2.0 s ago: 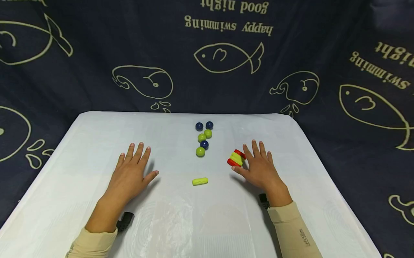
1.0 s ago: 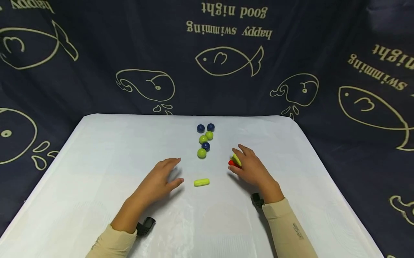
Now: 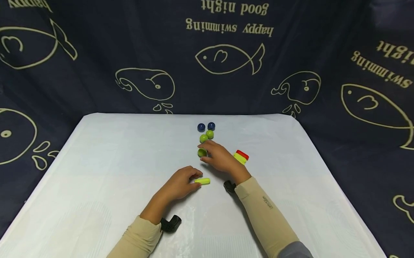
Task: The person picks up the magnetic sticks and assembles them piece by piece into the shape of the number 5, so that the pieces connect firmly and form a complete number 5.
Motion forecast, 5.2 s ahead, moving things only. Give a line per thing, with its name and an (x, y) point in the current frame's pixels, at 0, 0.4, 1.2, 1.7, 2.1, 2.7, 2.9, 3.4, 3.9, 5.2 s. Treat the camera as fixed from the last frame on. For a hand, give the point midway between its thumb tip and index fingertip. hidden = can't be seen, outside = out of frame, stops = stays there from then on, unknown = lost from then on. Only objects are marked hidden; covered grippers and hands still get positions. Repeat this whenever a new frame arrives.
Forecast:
green magnetic ball: (202, 153) (203, 159) (217, 175) stops
dark blue magnetic ball: (207, 148) (207, 148) (207, 148) (207, 148) (207, 148) (207, 148) (208, 150) (205, 152) (190, 163) (189, 178)
left hand: (201, 182) (200, 182) (200, 177) (202, 178) (199, 166) (207, 149) (211, 150) (207, 153) (191, 163) (191, 177)
right hand: (200, 154) (201, 160) (217, 176) (214, 178) stops

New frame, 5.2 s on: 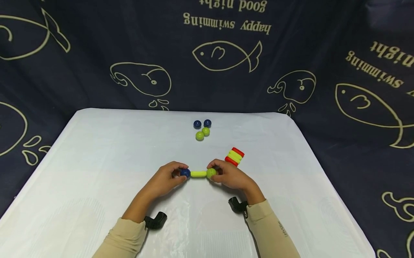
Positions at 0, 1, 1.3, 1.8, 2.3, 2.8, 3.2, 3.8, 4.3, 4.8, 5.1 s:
yellow-green magnetic stick: (199, 174) (196, 168) (196, 163) stops
green magnetic ball: (212, 173) (208, 168) (209, 162) stops
dark blue magnetic ball: (186, 173) (184, 168) (184, 166) (184, 165) stops
red magnetic stick: (231, 161) (231, 161) (230, 161) (231, 161) (229, 162) (226, 167) (225, 170) (203, 177) (189, 178) (186, 176) (186, 175)
left hand: (187, 174) (184, 168) (184, 165) (184, 163) stops
right hand: (209, 175) (231, 161) (230, 165) (228, 165) (228, 165) (225, 170) (224, 173) (204, 175) (188, 175) stops

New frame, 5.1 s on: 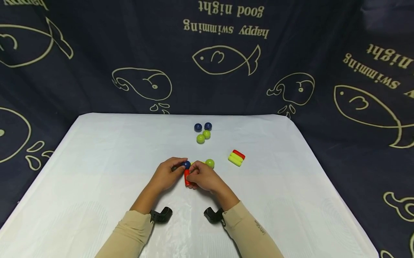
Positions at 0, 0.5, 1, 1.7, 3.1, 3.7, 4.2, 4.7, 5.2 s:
green magnetic ball: (201, 139) (201, 139) (201, 139) (201, 139) (202, 145) (202, 169) (196, 185) (190, 192) (188, 191)
right hand: (188, 176) (187, 178) (191, 174) (203, 137) (200, 145) (201, 170) (196, 187) (189, 194) (187, 194)

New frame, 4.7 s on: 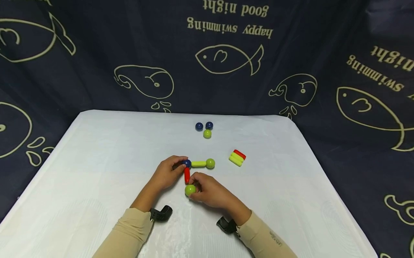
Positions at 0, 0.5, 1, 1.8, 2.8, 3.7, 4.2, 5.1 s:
yellow-green magnetic stick: (235, 161) (235, 161) (235, 161) (235, 161) (235, 161) (235, 161) (236, 162) (227, 170)
left hand: (186, 163) (186, 163) (186, 163) (186, 163) (186, 163) (184, 179) (186, 187) (188, 190)
right hand: (190, 193) (188, 193) (188, 192) (189, 190) (188, 191) (232, 163) (235, 166) (227, 171)

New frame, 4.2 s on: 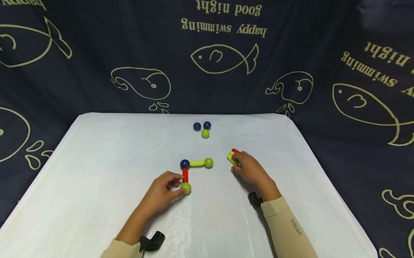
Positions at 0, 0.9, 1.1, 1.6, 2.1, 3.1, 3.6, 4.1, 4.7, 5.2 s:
yellow-green magnetic stick: (233, 161) (225, 169) (217, 174) (202, 186) (199, 187) stops
green magnetic ball: (205, 133) (205, 133) (205, 133) (205, 133) (205, 133) (205, 133) (205, 133) (205, 134) (205, 137) (211, 142)
right hand: (233, 165) (225, 170) (217, 176) (202, 188) (199, 189) (205, 176) (210, 149) (206, 134) (204, 136) (209, 141)

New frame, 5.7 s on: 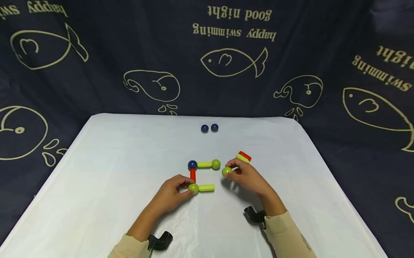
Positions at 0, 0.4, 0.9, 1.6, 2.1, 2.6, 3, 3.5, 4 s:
green magnetic ball: (227, 172) (219, 189) (220, 190) (219, 188) (219, 188) (219, 187) stops
yellow-green magnetic stick: (243, 158) (243, 158) (243, 158) (243, 158) (243, 158) (242, 158) (239, 164) (235, 168) (233, 170)
right hand: (225, 173) (219, 189) (219, 191) (218, 188) (221, 184) (240, 160) (240, 166) (236, 170) (234, 171)

